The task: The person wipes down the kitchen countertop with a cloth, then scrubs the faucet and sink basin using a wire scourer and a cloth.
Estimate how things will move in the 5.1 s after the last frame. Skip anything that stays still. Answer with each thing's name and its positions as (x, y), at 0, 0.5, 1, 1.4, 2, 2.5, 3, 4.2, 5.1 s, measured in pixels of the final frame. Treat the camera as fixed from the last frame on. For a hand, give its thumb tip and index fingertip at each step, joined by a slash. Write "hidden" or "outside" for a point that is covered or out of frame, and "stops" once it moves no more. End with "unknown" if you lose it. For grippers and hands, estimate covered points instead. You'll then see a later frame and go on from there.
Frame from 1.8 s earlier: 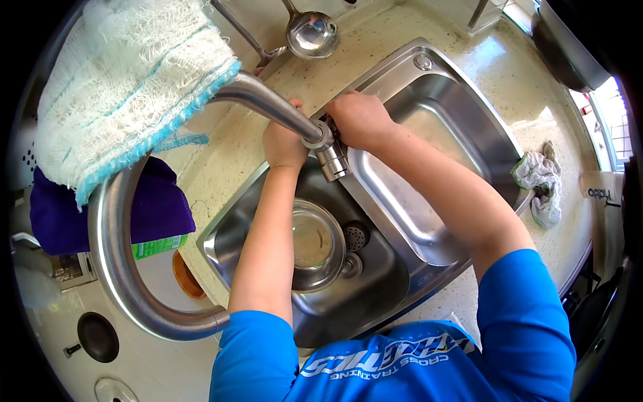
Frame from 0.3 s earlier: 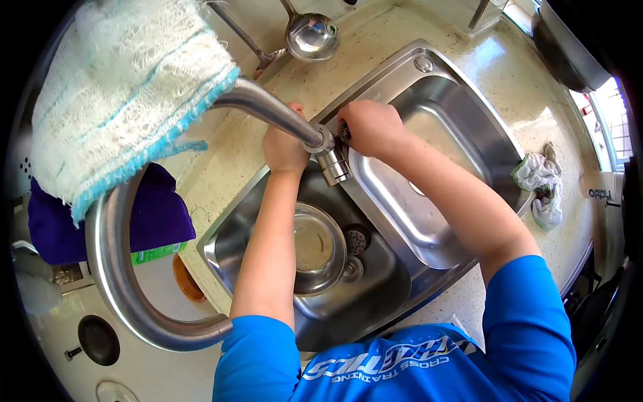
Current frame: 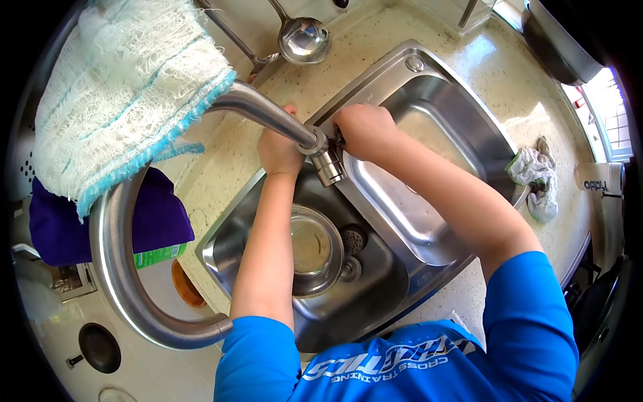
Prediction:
steel wire scourer: (339, 137) (322, 127) (336, 132) (343, 141) (335, 132) (320, 125) (334, 127) (363, 194) (350, 152)
right hand: (349, 140)/(347, 136) (332, 125)/(330, 121) (350, 131)/(349, 130) (345, 146)/(344, 140) (347, 135)/(344, 131) (329, 126)/(328, 122) (349, 124)/(348, 122) (363, 190)/(352, 183) (350, 163)/(350, 154)

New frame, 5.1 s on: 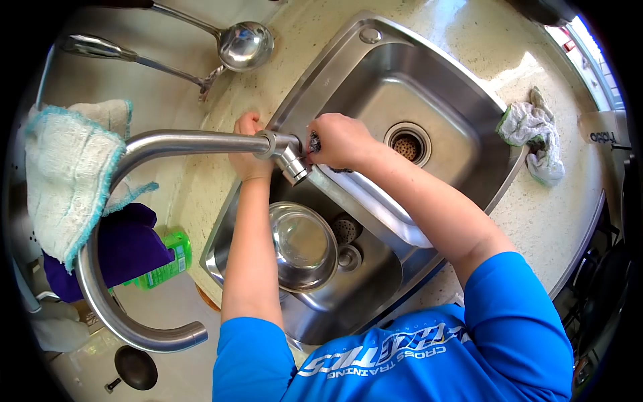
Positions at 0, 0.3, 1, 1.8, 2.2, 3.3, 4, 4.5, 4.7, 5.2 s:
steel wire scourer: (315, 144) (316, 153) (307, 131) (289, 133) (364, 171) hidden hidden hidden hidden (309, 184)
left hand: (264, 126)/(256, 114) (261, 127)/(257, 117) (263, 127)/(254, 118) (264, 130)/(256, 119) (265, 130)/(257, 121) (244, 187)/(240, 180) (268, 161)/(271, 157) (297, 184)/(299, 179) (304, 196)/(304, 186) (314, 193)/(317, 183)
right hand: (317, 155)/(317, 145) (313, 162)/(309, 154) (314, 130)/(304, 126) (292, 129)/(284, 130) (359, 178)/(353, 171) (347, 213)/(358, 183) (349, 209)/(363, 189) (353, 208)/(365, 183) (354, 209)/(366, 185) (352, 210)/(365, 191)

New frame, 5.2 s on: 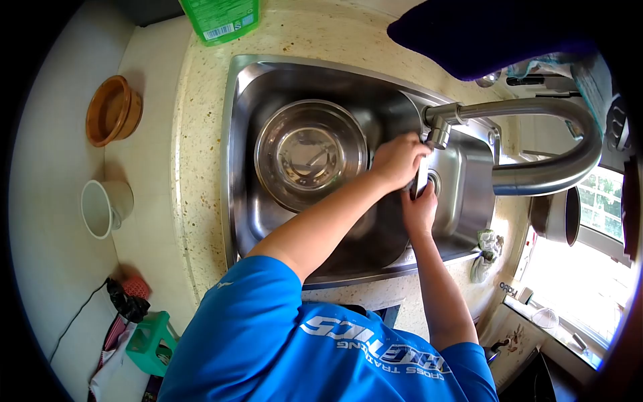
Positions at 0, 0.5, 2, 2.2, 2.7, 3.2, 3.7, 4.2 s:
steel wire scourer: (422, 149) (407, 187) (436, 125) (431, 132) (432, 127) (433, 121) hidden hidden
left hand: (419, 157)/(426, 155) (412, 162)/(418, 160) (463, 95)/(461, 90) (453, 105)/(450, 100) (446, 102)/(445, 98) (456, 92)/(451, 87) (454, 98)/(455, 93) (458, 101)/(458, 99)

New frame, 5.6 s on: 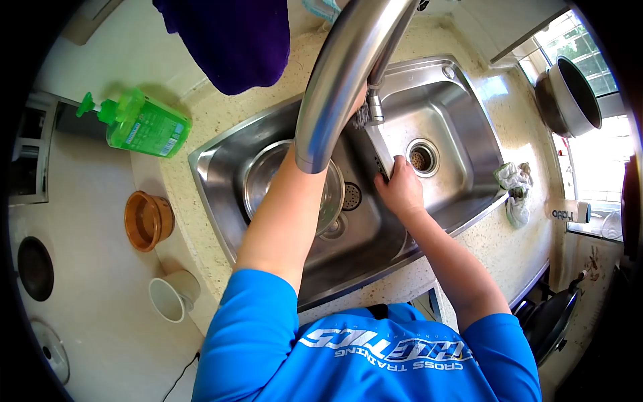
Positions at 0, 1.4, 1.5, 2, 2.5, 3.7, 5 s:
steel wire scourer: (361, 117) (359, 229) (370, 215) (423, 95) (396, 89) (401, 94) (403, 104)
left hand: (359, 69)/(357, 66) (350, 205)/(349, 201) (352, 193)/(352, 185) (371, 116)/(358, 90) (375, 93)/(368, 75) (375, 97)/(367, 79) (379, 90)/(376, 85)
right hand: (379, 176)/(396, 167) (382, 189)/(390, 170) (368, 222)/(371, 195) (419, 90)/(419, 73) (403, 90)/(395, 82) (382, 70)/(387, 66) (391, 75)/(393, 67)

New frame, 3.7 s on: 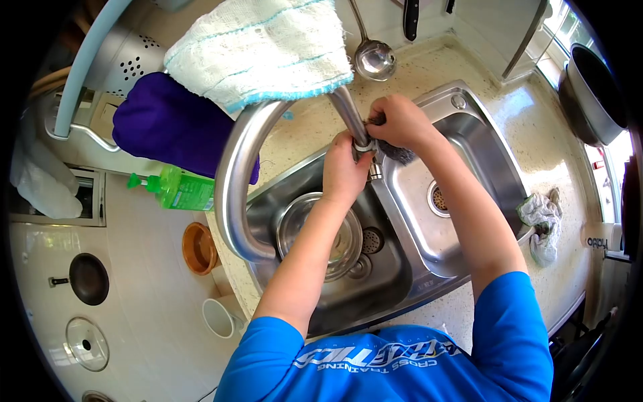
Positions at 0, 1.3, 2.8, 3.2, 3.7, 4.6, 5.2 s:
steel wire scourer: (395, 148) (409, 151) (412, 148) (400, 138) (386, 182) (423, 243) (433, 266)
crumpled white cloth with green trim: (542, 222) (542, 222) (542, 222) (542, 222) (542, 222) (542, 222) (514, 212)
left hand: (371, 155)/(361, 138) (374, 147)/(371, 141) (369, 152)/(358, 135) (367, 149)/(357, 133) (367, 153)/(359, 134) (417, 249)/(426, 222) (429, 275)/(447, 264)
right hand: (371, 128)/(379, 121) (390, 124)/(393, 114) (395, 124)/(397, 120) (384, 117)/(386, 113) (376, 158)/(379, 152) (436, 218)/(428, 215) (519, 207)/(522, 195)

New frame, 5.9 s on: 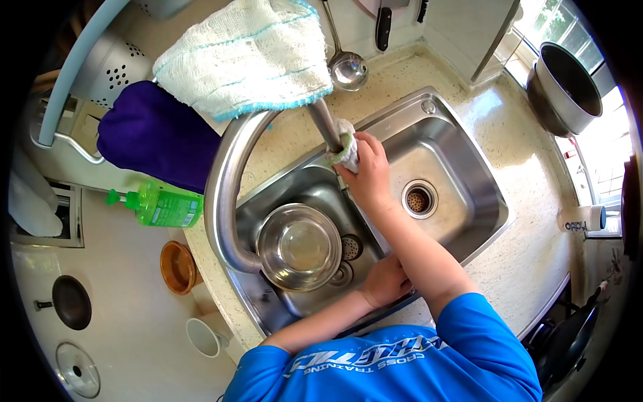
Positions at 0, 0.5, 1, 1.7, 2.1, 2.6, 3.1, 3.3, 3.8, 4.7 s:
steel wire scourer: (413, 274) (412, 279) (412, 265) (413, 264) (413, 263) (414, 263) (413, 260) (411, 260) (410, 258) (370, 273)
crumpled white cloth with green trim: (345, 148) (339, 165) (390, 145) (356, 157) (369, 135) (372, 177) (379, 134) (358, 149) (359, 205) (418, 253)
left hand: (412, 280)/(418, 265) (410, 278)/(418, 269) (408, 273)/(424, 263) (409, 272)/(423, 260) (408, 271)/(424, 261) (410, 271)/(425, 260) (408, 273)/(423, 261) (408, 276)/(421, 262) (410, 275)/(421, 264) (366, 275)/(374, 252)
right hand: (337, 166)/(348, 144) (338, 188)/(331, 159) (396, 123)/(381, 126) (344, 165)/(343, 139) (371, 142)/(364, 128) (374, 202)/(364, 191) (380, 113)/(368, 109) (333, 126)/(333, 128) (374, 209)/(363, 190) (426, 255)/(421, 240)

